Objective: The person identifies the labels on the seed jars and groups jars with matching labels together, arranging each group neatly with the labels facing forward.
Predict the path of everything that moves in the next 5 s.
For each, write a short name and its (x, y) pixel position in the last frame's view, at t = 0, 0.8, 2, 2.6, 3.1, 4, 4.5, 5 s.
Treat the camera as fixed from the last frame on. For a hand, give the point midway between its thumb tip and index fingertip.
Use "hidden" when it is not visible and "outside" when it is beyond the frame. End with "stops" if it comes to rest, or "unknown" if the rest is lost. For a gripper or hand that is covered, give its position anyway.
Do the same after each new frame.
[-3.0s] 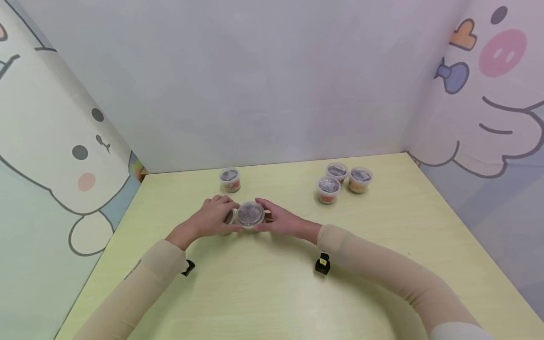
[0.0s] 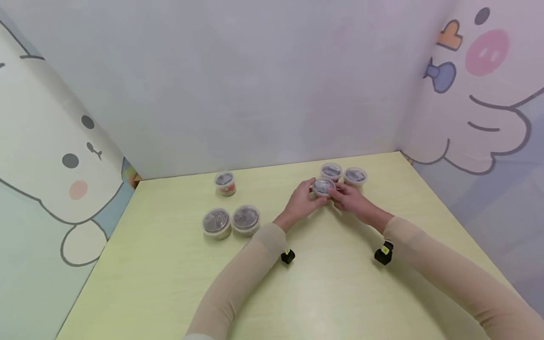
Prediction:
red-label seed jar: (323, 190) (323, 190) (312, 198) (300, 198) (298, 197) (293, 199) stops
left hand: (323, 189) (322, 189) (307, 188) (289, 188) (287, 189) (287, 190) (291, 191) (286, 187)
right hand: (329, 190) (330, 190) (322, 190) (308, 191) (306, 190) (305, 190) stops

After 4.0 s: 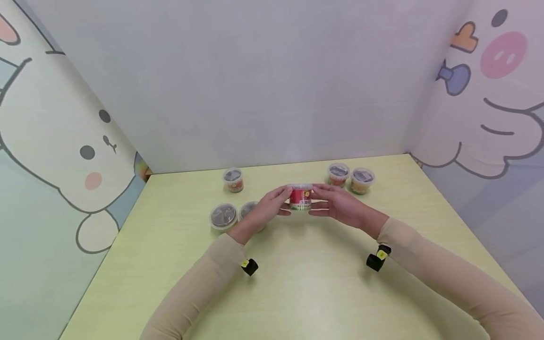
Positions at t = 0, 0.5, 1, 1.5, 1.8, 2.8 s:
red-label seed jar: (300, 197) (300, 198) (298, 195) (297, 195) (298, 195) (268, 167)
left hand: (294, 188) (298, 189) (293, 185) (292, 185) (292, 185) (264, 165)
right hand: (311, 189) (309, 189) (308, 187) (308, 187) (309, 186) (277, 159)

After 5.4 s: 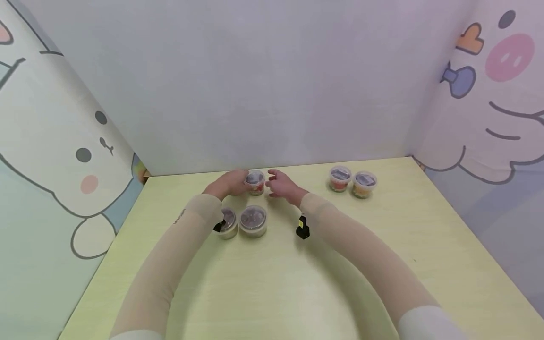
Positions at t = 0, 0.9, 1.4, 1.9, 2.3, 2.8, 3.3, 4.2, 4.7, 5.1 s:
red-label seed jar: (340, 178) (340, 178) (340, 178) (338, 179) (337, 179) (337, 179) (334, 172) (309, 183) (301, 201) (300, 203)
left hand: (249, 182) (311, 182) (332, 173) (335, 174) (333, 176) (333, 176) (331, 170) (302, 178) (296, 192) (295, 197)
right hand: (266, 177) (350, 166) (350, 168) (351, 170) (350, 170) (349, 170) (345, 162) (321, 172) (308, 192) (306, 194)

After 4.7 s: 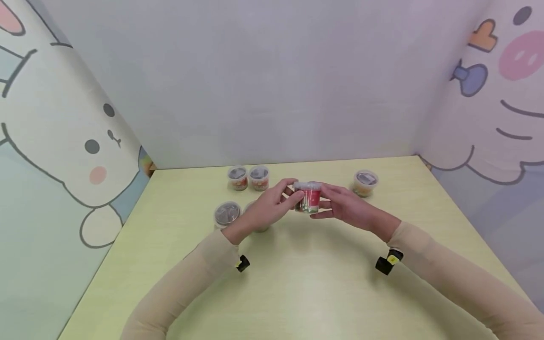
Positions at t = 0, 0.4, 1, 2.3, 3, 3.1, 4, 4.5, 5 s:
red-label seed jar: (307, 197) (306, 200) (306, 201) (302, 197) (303, 191) (301, 191) (298, 183) (290, 168) (284, 171)
left hand: (302, 189) (301, 193) (300, 194) (293, 186) (293, 181) (293, 181) (293, 171) (285, 158) (279, 165)
right hand: (314, 189) (312, 191) (312, 191) (310, 189) (314, 181) (312, 181) (308, 174) (299, 157) (291, 162)

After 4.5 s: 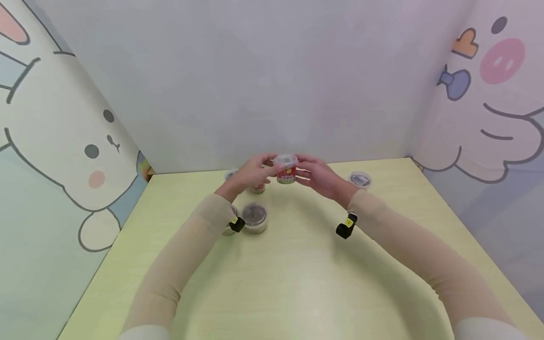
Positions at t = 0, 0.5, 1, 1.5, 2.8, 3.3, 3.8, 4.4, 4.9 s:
red-label seed jar: (286, 169) (280, 173) (277, 176) stops
left hand: (281, 160) (275, 167) (274, 173) (273, 179) (272, 177) (303, 181) (343, 181) (356, 176) (357, 177)
right hand: (294, 159) (286, 165) (282, 170) (283, 173) (286, 170) (327, 163) (376, 171) (374, 179) unknown

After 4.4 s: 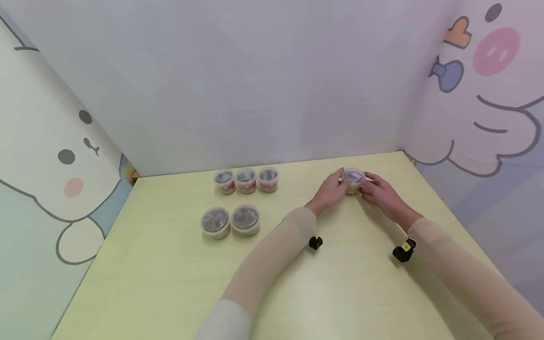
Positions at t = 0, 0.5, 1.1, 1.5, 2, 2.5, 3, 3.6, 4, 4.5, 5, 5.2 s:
orange-label seed jar: (352, 180) (352, 181) (352, 182) (351, 183) (350, 186) (343, 185) (323, 183) (296, 190) (290, 194) (290, 194) stops
left hand: (349, 173) (350, 174) (350, 175) (350, 178) (349, 182) (340, 176) (317, 170) (286, 177) (281, 181) stops

